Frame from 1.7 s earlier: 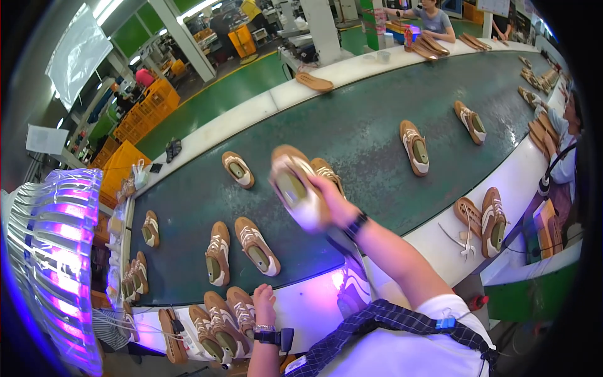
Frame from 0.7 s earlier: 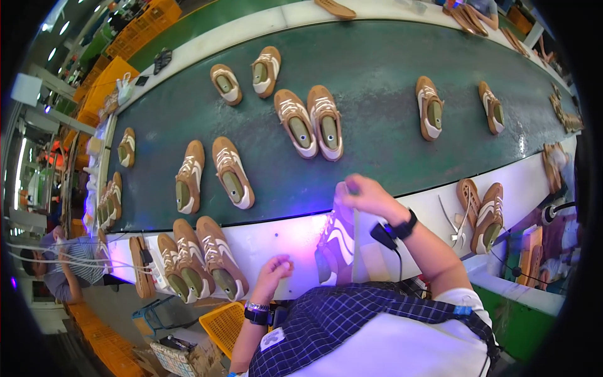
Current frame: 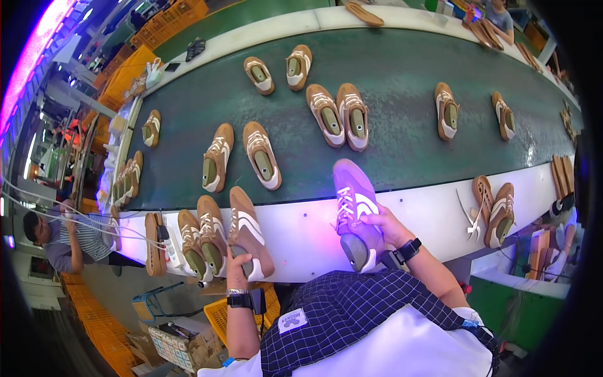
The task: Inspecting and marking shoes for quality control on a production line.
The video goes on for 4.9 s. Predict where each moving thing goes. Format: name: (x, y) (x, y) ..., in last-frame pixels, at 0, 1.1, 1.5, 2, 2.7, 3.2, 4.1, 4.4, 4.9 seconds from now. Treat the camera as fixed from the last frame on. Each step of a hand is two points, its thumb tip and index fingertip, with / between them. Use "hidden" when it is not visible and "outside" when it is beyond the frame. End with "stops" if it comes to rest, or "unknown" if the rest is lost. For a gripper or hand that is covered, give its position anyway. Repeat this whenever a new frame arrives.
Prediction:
brown and white sneaker: (357, 215) (357, 212) (373, 211) (382, 213) (382, 212) (386, 213) (383, 206) (386, 209) (392, 207)
brown and white sneaker: (249, 234) (311, 233) (279, 228) (279, 223) (284, 219) (278, 222) (286, 213) (283, 214) (278, 215)
left hand: (254, 258)/(240, 238) (289, 233)/(308, 214) (270, 228)/(281, 210) (269, 222)/(272, 208) (275, 219)/(279, 207) (275, 222)/(276, 208) (276, 214)/(283, 205) (276, 216)/(281, 205) (274, 219)/(273, 203)
right hand: (364, 218)/(358, 201) (374, 215)/(349, 204) (390, 205)/(377, 186) (395, 210)/(384, 197) (395, 213)/(386, 198) (395, 215)/(386, 201) (394, 208)/(384, 200) (396, 211)/(384, 201) (399, 215)/(392, 198)

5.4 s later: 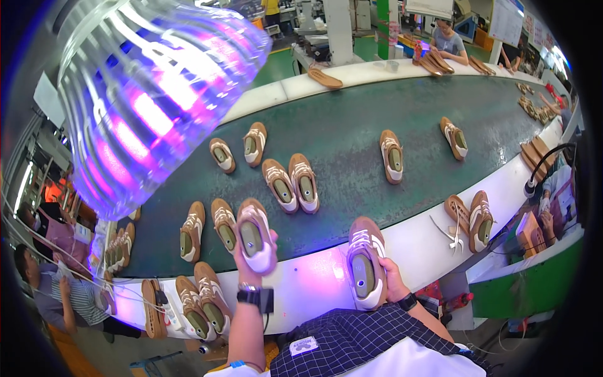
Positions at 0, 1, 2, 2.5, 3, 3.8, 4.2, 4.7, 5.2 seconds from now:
brown and white sneaker: (367, 263) (312, 138) stops
brown and white sneaker: (255, 236) (249, 214) stops
brown and white sneaker: (303, 183) (303, 183) (303, 183) (298, 187) (304, 204) (301, 260) (320, 262) (301, 240) (298, 254)
brown and white sneaker: (280, 185) (280, 185) (327, 203) (399, 198) (389, 203) (354, 247) (361, 246) (378, 217) (379, 234)
left hand: (237, 238)/(258, 227) (293, 243)/(291, 240) (307, 235)/(301, 223) (299, 200)/(285, 195) (294, 242)/(307, 223) (300, 316)/(275, 270) (313, 282)/(317, 261) (289, 253)/(297, 235) (290, 259)/(287, 248)
right hand: (380, 257)/(365, 254) (327, 150)/(322, 155) (345, 219)/(329, 220) (398, 223)/(376, 221) (398, 223)/(369, 226) (374, 254)/(336, 260) (378, 255)/(350, 254) (390, 222)/(368, 213) (382, 236)/(371, 227)

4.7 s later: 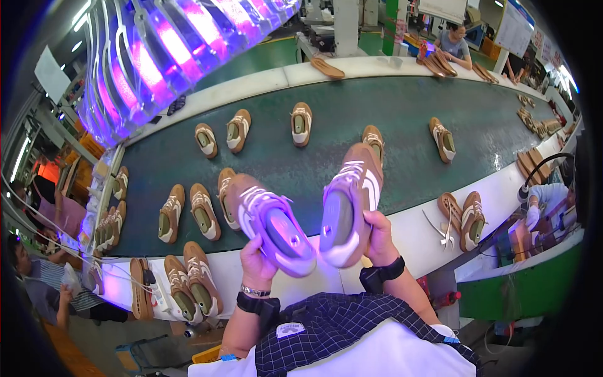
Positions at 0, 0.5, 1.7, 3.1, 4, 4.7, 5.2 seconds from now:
brown and white sneaker: (269, 224) (269, 240) (272, 238) (269, 238) (266, 210) (269, 193) (269, 193)
brown and white sneaker: (351, 205) (354, 225) hidden (358, 225) (354, 234) (328, 127) (319, 121)
brown and white sneaker: (373, 139) (373, 139) (373, 139) (373, 139) (373, 139) (373, 139) (363, 157)
left hand: (257, 238)/(268, 220) (261, 245)/(261, 234) (266, 242)/(266, 233) (268, 242)/(264, 231) (252, 211)/(264, 204) (267, 252)/(267, 249) (255, 286)/(254, 283)
right hand: (366, 213)/(344, 201) (359, 228)/(349, 218) unknown

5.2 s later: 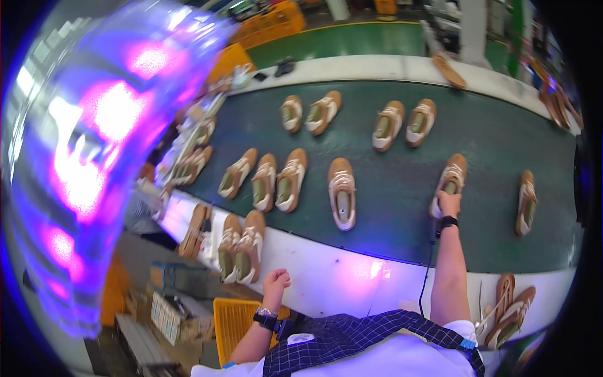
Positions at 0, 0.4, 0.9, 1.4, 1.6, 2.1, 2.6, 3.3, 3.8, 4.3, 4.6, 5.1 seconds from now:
brown and white sneaker: (449, 184) (446, 211) (404, 263) (376, 271) (384, 273) (395, 281) (383, 281) (411, 277) stops
brown and white sneaker: (250, 246) (261, 248) (278, 250) (318, 253) (336, 253) (337, 260) (339, 268) (324, 251) (325, 255) stops
left hand: (285, 275)/(285, 272) (253, 267)/(240, 259) (282, 271)/(266, 256) (295, 293)/(307, 262) (302, 294)/(320, 259) (293, 294)/(329, 249) (317, 286)/(340, 263) (309, 251)/(320, 241) (314, 254)/(324, 245) stops
right hand: (440, 194)/(457, 195) (452, 223)/(452, 224) (417, 290)/(411, 271) (394, 310)/(389, 272) (396, 318)/(395, 270) (426, 316)/(411, 265) (393, 311)/(383, 274) (418, 278)/(418, 260) (416, 279)/(415, 263) unknown

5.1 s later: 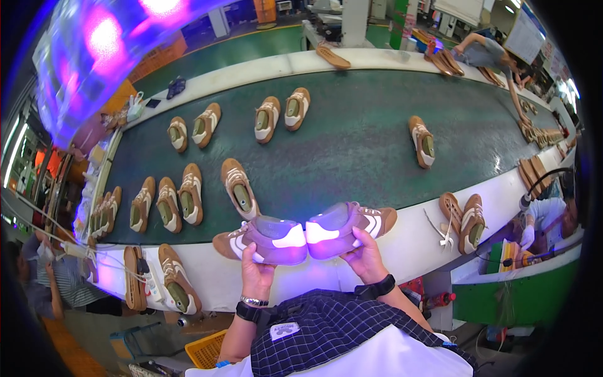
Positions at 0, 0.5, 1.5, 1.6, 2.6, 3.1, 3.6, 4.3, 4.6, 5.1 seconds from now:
brown and white sneaker: (349, 229) (352, 246) (358, 236) (358, 235) (364, 230) (377, 220) (381, 224) stops
brown and white sneaker: (262, 241) (254, 260) stops
brown and white sneaker: (178, 279) (178, 279) (207, 256) (212, 253) (311, 245) (282, 227) (287, 227) (291, 227) stops
left hand: (252, 243)/(257, 234) (242, 281)/(254, 278) (208, 294)/(205, 270) (213, 294)/(211, 266) (301, 249)/(314, 242) (274, 228)/(275, 214) (279, 229)/(283, 219) (285, 228)/(289, 221) stops
right hand: (357, 229)/(348, 221) (367, 233)/(342, 240) (374, 253)/(353, 244) (374, 253)/(351, 243) (377, 238)/(354, 234) (384, 224)/(374, 209) (386, 224)/(375, 215) stops

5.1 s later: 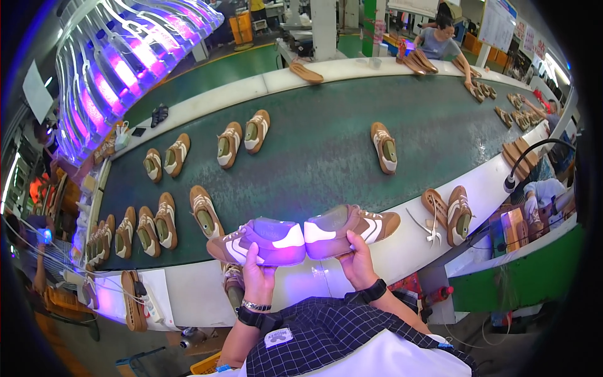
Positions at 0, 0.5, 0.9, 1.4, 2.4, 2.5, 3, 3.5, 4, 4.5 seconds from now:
brown and white sneaker: (350, 231) (352, 229) (351, 230) (352, 250) (381, 241) (398, 230) stops
brown and white sneaker: (259, 242) (255, 243) (259, 244) (270, 254) (269, 266) (270, 268) (272, 268) (275, 257) (295, 234) (295, 245)
brown and white sneaker: (383, 147) (383, 147) (383, 147) (383, 147) (383, 147) (383, 147) (381, 146) (387, 150) (361, 207) (344, 239)
left hand: (253, 243)/(257, 235) (255, 244)/(253, 235) (256, 245)/(256, 236) (253, 249)/(275, 245) (246, 274)/(275, 272) (248, 276)/(276, 274) (252, 278)/(280, 272) (265, 272)/(283, 265) (273, 249)/(311, 245) (266, 251)/(297, 240)
right hand: (351, 232)/(342, 225) (352, 233)/(347, 221) (353, 235)/(346, 224) (364, 247)/(341, 249) (388, 255)/(372, 253) (399, 250)/(393, 245) (376, 160)/(387, 154) (390, 170)/(383, 162) (378, 247)/(361, 215) (361, 229)/(330, 228)

